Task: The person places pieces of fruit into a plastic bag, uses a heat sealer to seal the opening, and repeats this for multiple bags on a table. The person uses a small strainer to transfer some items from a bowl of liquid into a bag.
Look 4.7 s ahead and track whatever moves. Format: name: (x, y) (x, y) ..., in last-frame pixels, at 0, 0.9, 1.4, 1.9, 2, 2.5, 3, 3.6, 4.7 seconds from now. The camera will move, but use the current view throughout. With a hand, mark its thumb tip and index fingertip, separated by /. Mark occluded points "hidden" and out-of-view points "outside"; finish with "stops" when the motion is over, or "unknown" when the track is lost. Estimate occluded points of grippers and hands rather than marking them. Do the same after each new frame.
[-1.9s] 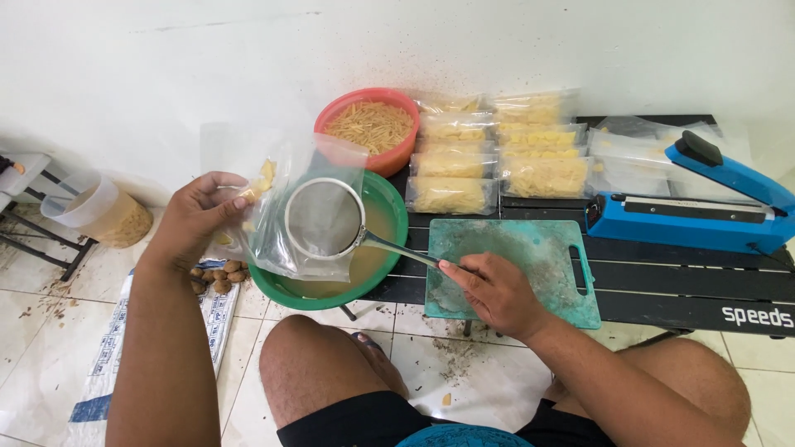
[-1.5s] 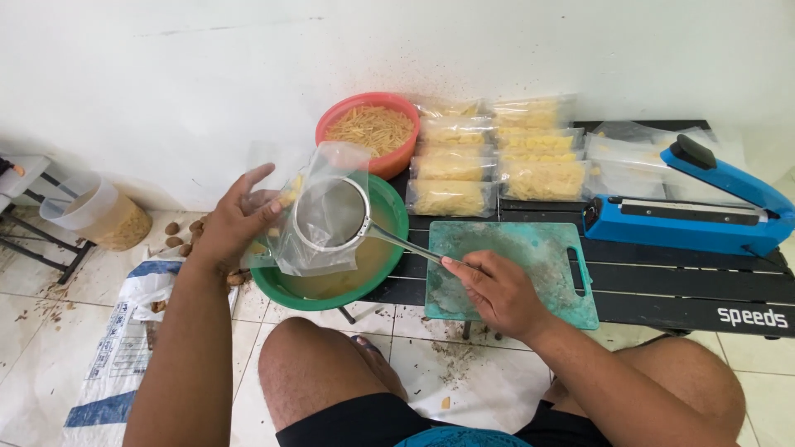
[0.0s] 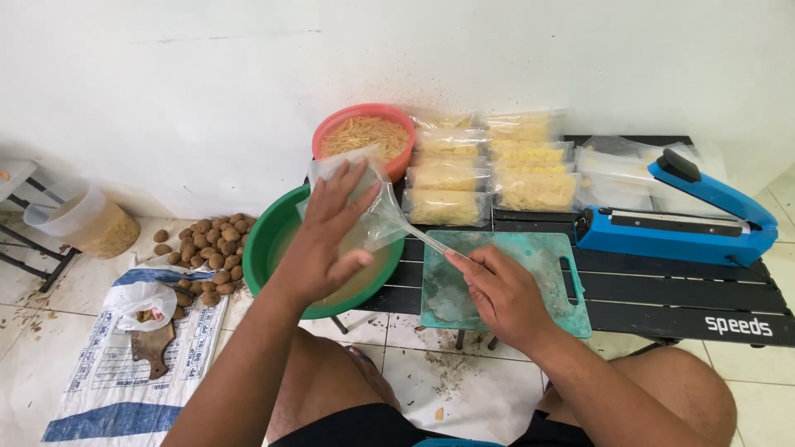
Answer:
clear plastic bag: (363, 202) (330, 207) (342, 222) (342, 222) (337, 224) (325, 230) (313, 222) (327, 218) (329, 194)
small metal strainer: (390, 217) (356, 212) (357, 216) (361, 216) (362, 216) (346, 230) (324, 235) (326, 225) (338, 203)
left hand: (378, 265)/(384, 185) (441, 241)/(452, 212) (290, 214)/(297, 200) (297, 214)/(299, 192) (293, 213)/(291, 190) (277, 196)/(281, 182) (272, 163)/(283, 163) (287, 156)/(304, 159) (269, 168)/(277, 176)
right hand: (468, 272)/(444, 245) (460, 282)/(436, 255) (457, 285)/(437, 261) (456, 289)/(437, 266) (455, 289)/(439, 266) (444, 294)/(426, 271) (427, 286)/(401, 264) (428, 276)/(402, 252) (428, 270)/(403, 243)

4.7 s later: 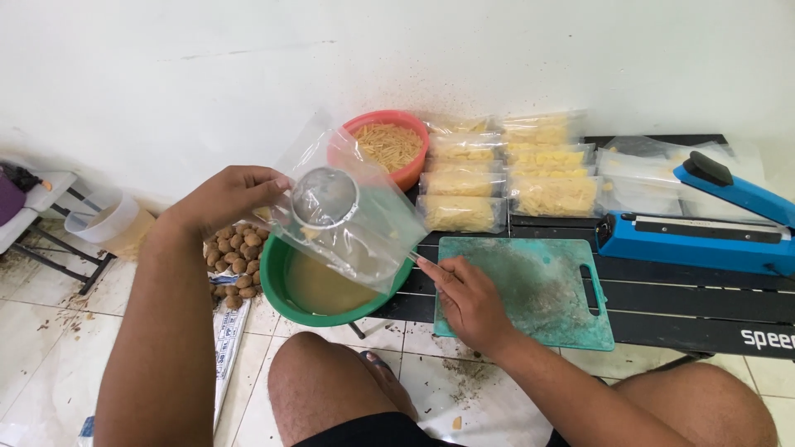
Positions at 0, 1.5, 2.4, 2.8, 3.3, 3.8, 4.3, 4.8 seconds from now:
clear plastic bag: (342, 205) (289, 167) (292, 164) (298, 175) (335, 214) (339, 165) (324, 187) (326, 187)
small metal strainer: (349, 215) (360, 224) (367, 234) (365, 243) (341, 215) (352, 182) (339, 206) (345, 208)
left hand: (283, 182)/(291, 189) (230, 158)/(248, 147) (225, 151)/(244, 141) (229, 151)/(248, 143) (259, 167)/(275, 162) (255, 181)/(262, 174) (259, 198)/(248, 186) (269, 201)/(260, 183)
right hand: (439, 282)/(414, 254) (441, 283)/(417, 260) (448, 292)/(424, 274) (448, 291)/(428, 278) (434, 279)/(412, 256) (428, 256)/(408, 233) (417, 269)/(398, 245) (428, 270)/(406, 248)

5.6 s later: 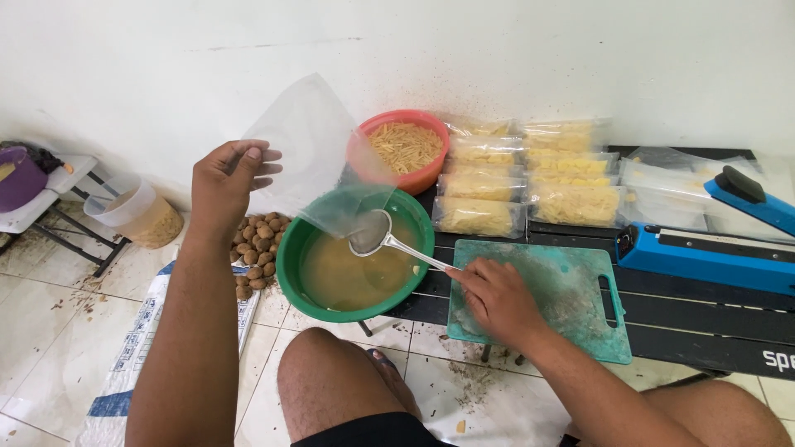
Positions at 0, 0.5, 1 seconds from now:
small metal strainer: (386, 240) (424, 239) (440, 259)
right hand: (465, 282)/(444, 270) (526, 278)/(502, 265) (545, 289)/(519, 274)

